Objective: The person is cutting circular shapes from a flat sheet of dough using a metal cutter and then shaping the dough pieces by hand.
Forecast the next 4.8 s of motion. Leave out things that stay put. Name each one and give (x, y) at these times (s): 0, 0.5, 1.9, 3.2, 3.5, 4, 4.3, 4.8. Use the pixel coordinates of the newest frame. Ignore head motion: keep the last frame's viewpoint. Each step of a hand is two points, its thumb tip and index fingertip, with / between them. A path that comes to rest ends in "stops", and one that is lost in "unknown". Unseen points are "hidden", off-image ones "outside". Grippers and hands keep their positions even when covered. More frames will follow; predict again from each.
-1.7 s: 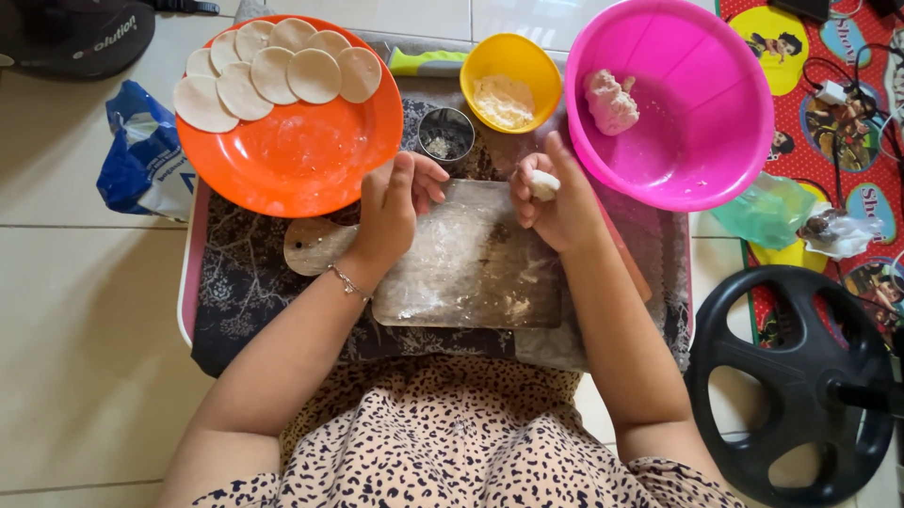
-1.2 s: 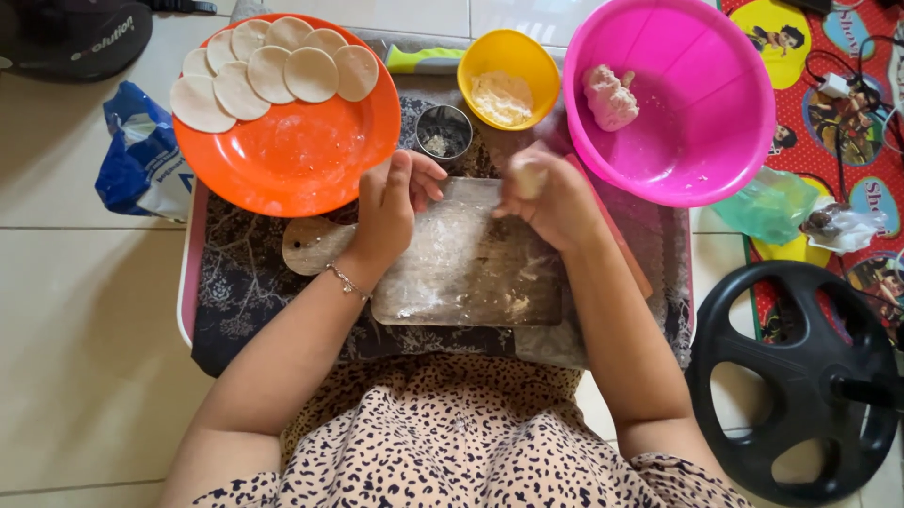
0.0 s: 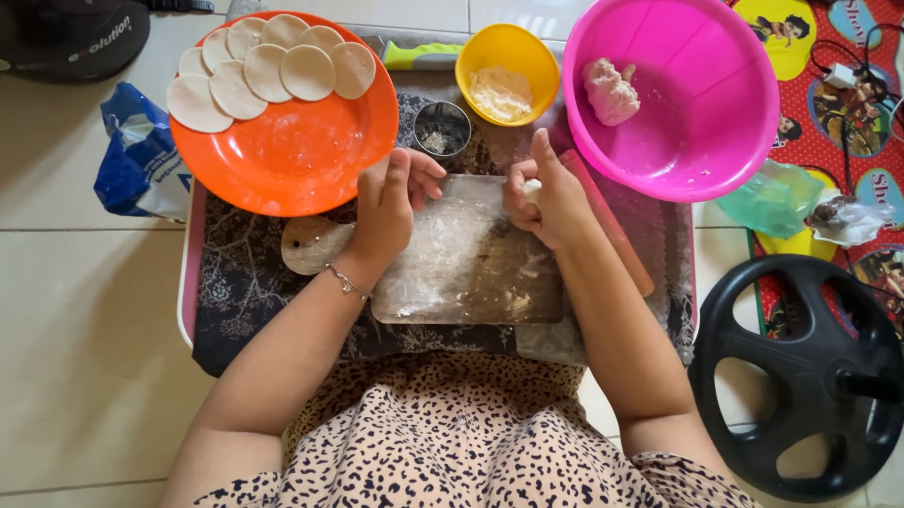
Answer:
small white dough ball: (531, 189) (520, 183) (544, 180) hidden hidden (513, 175) (520, 178) (530, 185)
left hand: (395, 150)/(443, 176) (394, 151)/(442, 176) (393, 152)/(441, 176) (393, 149)/(440, 172) (392, 146)/(440, 172) (382, 131)/(443, 158) (397, 137)/(445, 157) (400, 139)/(446, 158)
right hand: (552, 130)/(519, 194) (508, 184)/(501, 177) (555, 127)/(540, 186) (530, 130)/(527, 193) (565, 127)/(538, 182) (517, 150)/(492, 153) (583, 127)/(560, 195) (534, 160)/(506, 149)

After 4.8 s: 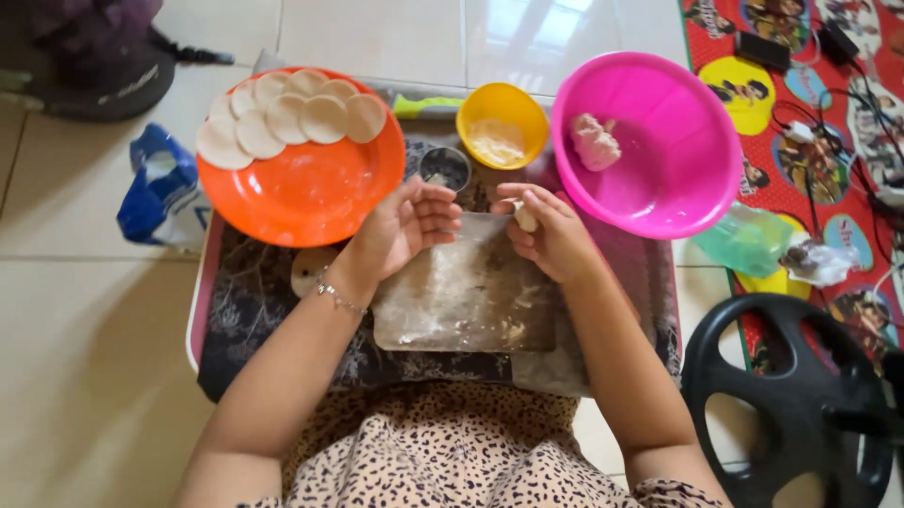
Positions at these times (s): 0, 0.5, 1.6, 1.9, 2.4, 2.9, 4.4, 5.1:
small white dough ball: (525, 216) (537, 228) (543, 224) (453, 244) (392, 227) (417, 213) hidden (396, 221)
left hand: (410, 174)/(450, 191) (408, 175)/(448, 191) (431, 192)/(466, 213) (439, 203)/(473, 221) (382, 165)/(408, 212) (408, 186)/(423, 183) (375, 171)/(389, 232) (404, 186)/(413, 186)
right hand: (529, 194)/(504, 184) (558, 178)/(527, 222) (578, 189)/(538, 240) (449, 257)/(459, 213) (502, 209)/(502, 187) (507, 197)/(504, 181) (513, 193)/(505, 184) (516, 193)/(507, 184)

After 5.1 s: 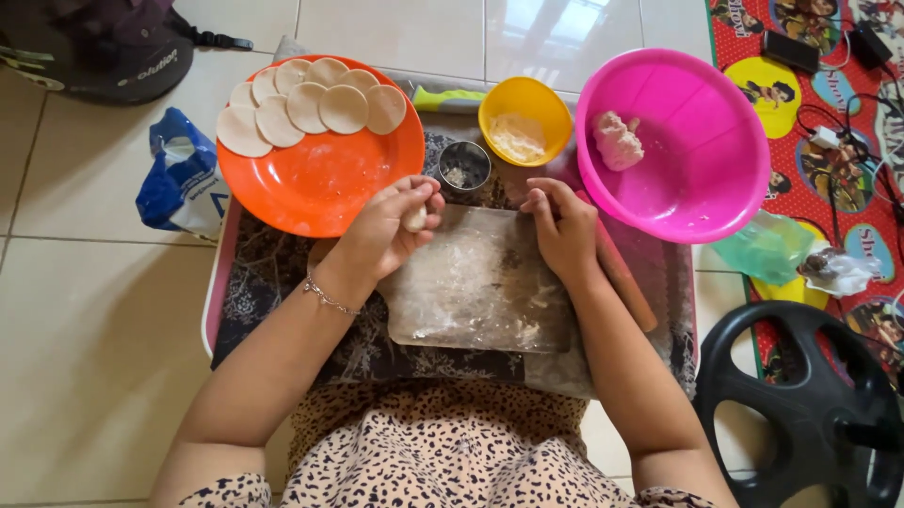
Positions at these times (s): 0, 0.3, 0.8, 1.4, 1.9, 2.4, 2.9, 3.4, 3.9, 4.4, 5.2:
small white dough ball: (414, 217) (413, 231) (412, 256) (421, 265) (437, 274) (453, 285) (523, 282) (549, 276) (577, 269) (595, 274) (623, 281)
left hand: (424, 182)/(432, 182) (381, 194)/(384, 253) (413, 233)/(428, 227) (409, 240)/(433, 233) (382, 227)/(391, 288) (387, 227)/(475, 219) (360, 248)/(420, 198) (331, 289)/(339, 228) (329, 271)/(354, 227) (545, 418)/(552, 339) (489, 352)/(477, 261)
right hand: (536, 194)/(527, 184) (534, 220)/(531, 203) (616, 265)/(597, 252) (606, 264)/(585, 251) (607, 264)/(582, 253) (507, 286)/(499, 273) (533, 269)/(515, 254) (618, 252)/(591, 305) (605, 247)/(575, 244) (636, 242)/(628, 284) (649, 256)/(620, 274)

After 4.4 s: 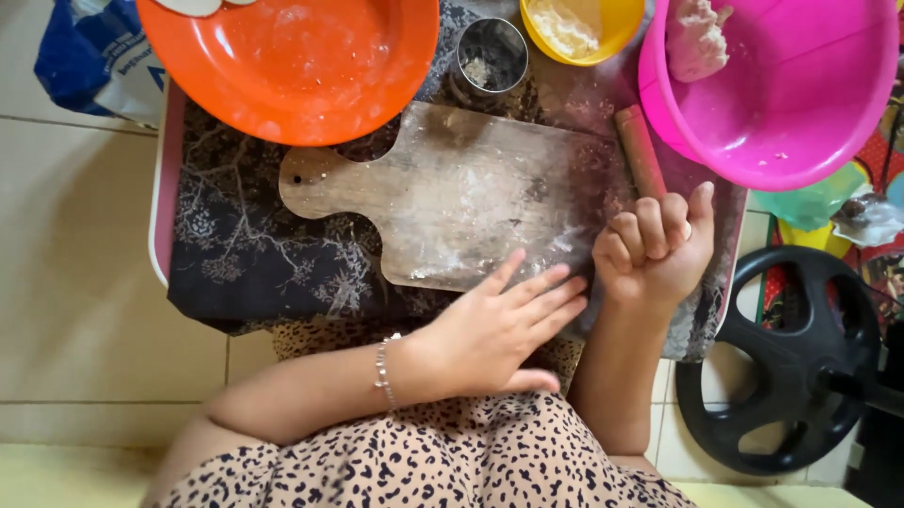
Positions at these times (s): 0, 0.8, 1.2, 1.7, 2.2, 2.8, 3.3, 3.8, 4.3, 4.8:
small white dough ball: (646, 222) (679, 235) (682, 252) (682, 261) (678, 262) (679, 262) (665, 260) (672, 259) stops
left hand: (558, 384)/(578, 295) (502, 304)/(497, 189) (538, 272)/(534, 197) (596, 3)/(588, 9) unknown
right hand: (709, 186)/(686, 241) (721, 207)/(679, 226) (722, 209)/(685, 251) (715, 229)/(693, 237) (709, 230)/(691, 239) (710, 230)/(692, 239) (697, 226)/(677, 237) (704, 226)/(682, 235) (704, 222)/(683, 230) (712, 220)/(687, 227)

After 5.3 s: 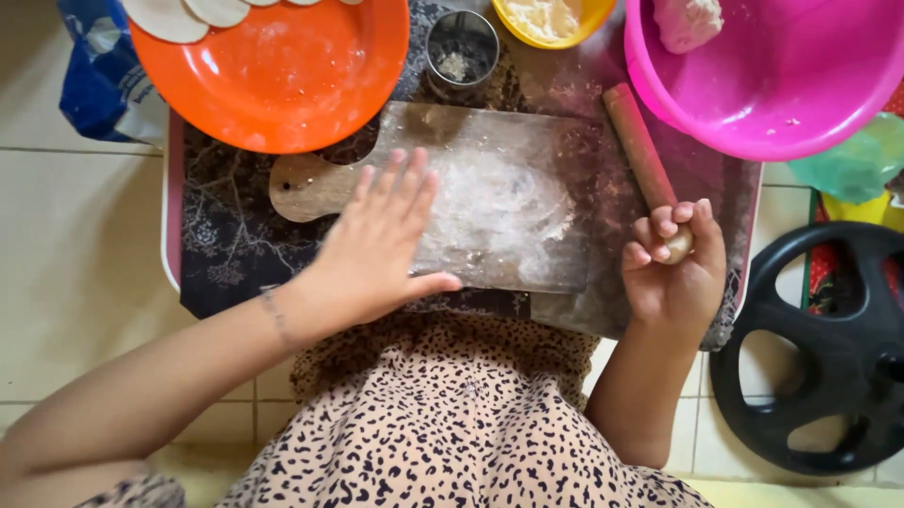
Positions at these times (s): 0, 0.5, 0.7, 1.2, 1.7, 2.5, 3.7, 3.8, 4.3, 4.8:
small white dough ball: (677, 244) (693, 244) (692, 248) (695, 236) (681, 255) hidden hidden hidden (479, 207) (532, 220)
left hand: (458, 299)/(437, 177) (565, 303)/(576, 192) (545, 319)/(553, 190) (455, 326)/(442, 210) (482, 246)/(451, 146) (458, 159)/(476, 155) (381, 113)/(405, 192) (393, 114)/(413, 188) (394, 131)/(488, 115) (340, 186)/(416, 156)
right hand: (714, 208)/(688, 216) (732, 207)/(703, 216) (736, 210)/(705, 214) (721, 215)/(710, 203) (719, 221)/(692, 240) (604, 182)/(501, 156) (630, 186)/(560, 182) (620, 192)/(561, 184) (481, 227)/(486, 174) (554, 173)/(525, 230)

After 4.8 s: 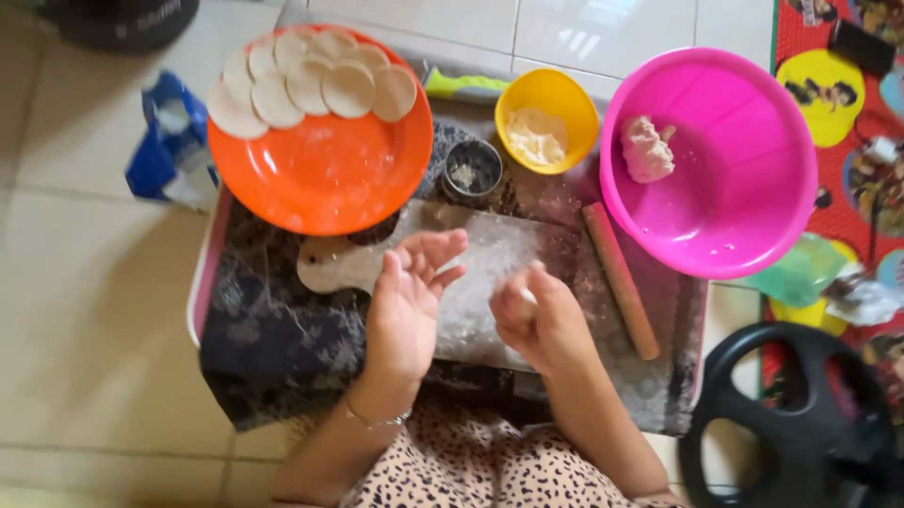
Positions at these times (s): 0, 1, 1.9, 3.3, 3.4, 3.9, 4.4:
small white dough ball: (527, 295) hidden (582, 298) (631, 318) (639, 315) (630, 309) (608, 308)
left hand: (378, 249)/(439, 233) (338, 266)/(389, 268) (328, 231)/(370, 230) (332, 228)/(370, 235) stops
right hand: (547, 258)/(520, 303) (596, 290)/(553, 344) (601, 270)/(571, 263) (692, 299)/(621, 332) (694, 296)/(630, 331) (690, 279)/(632, 307) (661, 274)/(603, 307)

